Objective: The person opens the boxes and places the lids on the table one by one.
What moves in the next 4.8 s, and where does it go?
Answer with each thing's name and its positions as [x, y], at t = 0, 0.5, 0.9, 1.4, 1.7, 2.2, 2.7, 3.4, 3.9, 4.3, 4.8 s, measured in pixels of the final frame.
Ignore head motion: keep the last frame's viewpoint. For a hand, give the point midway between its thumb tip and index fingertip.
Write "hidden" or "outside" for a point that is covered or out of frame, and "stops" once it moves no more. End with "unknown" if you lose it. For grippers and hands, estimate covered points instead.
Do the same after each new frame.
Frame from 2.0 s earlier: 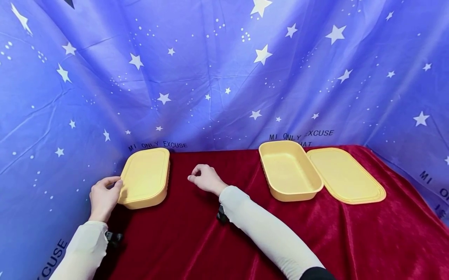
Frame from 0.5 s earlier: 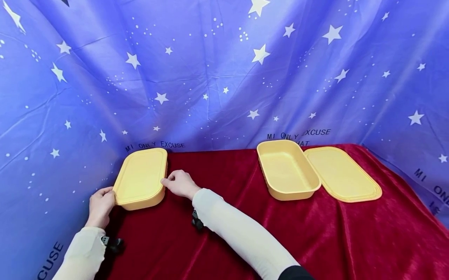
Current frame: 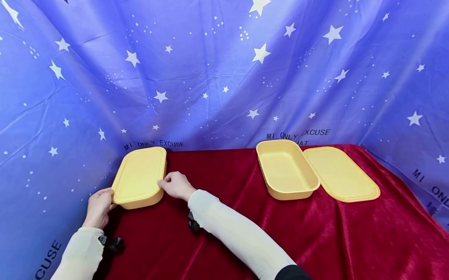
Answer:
yellow plastic box: [140, 184] [141, 183] [140, 184] [140, 183] [142, 184] [147, 183] [151, 183] [158, 182] [161, 182] [164, 182] [167, 183]
yellow plastic lid: [140, 175] [140, 175] [139, 174] [139, 175] [141, 174] [147, 174] [150, 174] [157, 174] [161, 173] [163, 174] [167, 173]
left hand: [117, 191] [118, 192] [118, 191] [120, 191] [123, 191] [127, 191] [131, 191] [137, 190] [141, 190] [144, 190] [147, 189]
right hand: [165, 185] [165, 187] [165, 188] [166, 189] [168, 187] [173, 187] [179, 186] [184, 186] [188, 185] [191, 186] [194, 185]

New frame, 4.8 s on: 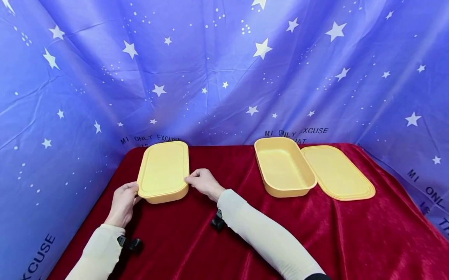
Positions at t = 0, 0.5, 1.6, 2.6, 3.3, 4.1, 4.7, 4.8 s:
yellow plastic box: [164, 178] [169, 178] [176, 178] [186, 178] [192, 177] [198, 176] [202, 175] [202, 175]
yellow plastic lid: [164, 169] [168, 168] [176, 169] [185, 169] [191, 168] [198, 167] [202, 166] [203, 166]
left hand: [144, 185] [149, 184] [156, 184] [165, 183] [171, 183] [178, 181] [182, 180] [183, 180]
right hand: [192, 182] [196, 182] [204, 183] [213, 183] [219, 183] [226, 182] [230, 182] [231, 182]

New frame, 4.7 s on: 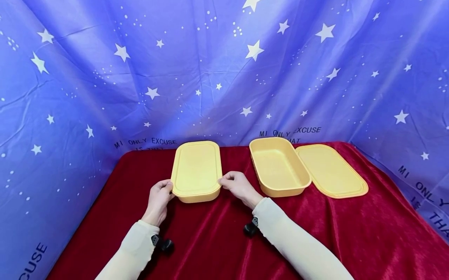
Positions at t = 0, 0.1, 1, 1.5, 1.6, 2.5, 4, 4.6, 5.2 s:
yellow plastic box: [197, 177] [198, 178] [202, 177] [205, 176] [205, 177] [209, 175] [212, 175] stops
yellow plastic lid: [197, 168] [198, 168] [202, 167] [204, 167] [205, 167] [209, 166] [212, 166] stops
left hand: [177, 183] [178, 182] [183, 181] [186, 182] [186, 182] [190, 180] [196, 177] stops
right hand: [226, 183] [226, 183] [231, 183] [233, 182] [234, 182] [238, 181] [239, 176] stops

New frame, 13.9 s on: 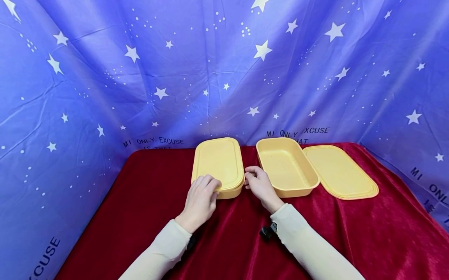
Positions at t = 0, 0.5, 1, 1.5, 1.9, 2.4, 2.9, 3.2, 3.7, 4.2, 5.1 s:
yellow plastic lid: [217, 164] [218, 163] [217, 163] [217, 162] [216, 162] [215, 161] [214, 158] [214, 157] [213, 155] [212, 154] [209, 151]
left hand: [224, 190] [224, 189] [223, 189] [222, 188] [221, 186] [220, 183] [218, 181] [217, 179] [214, 177] [212, 175] [206, 170]

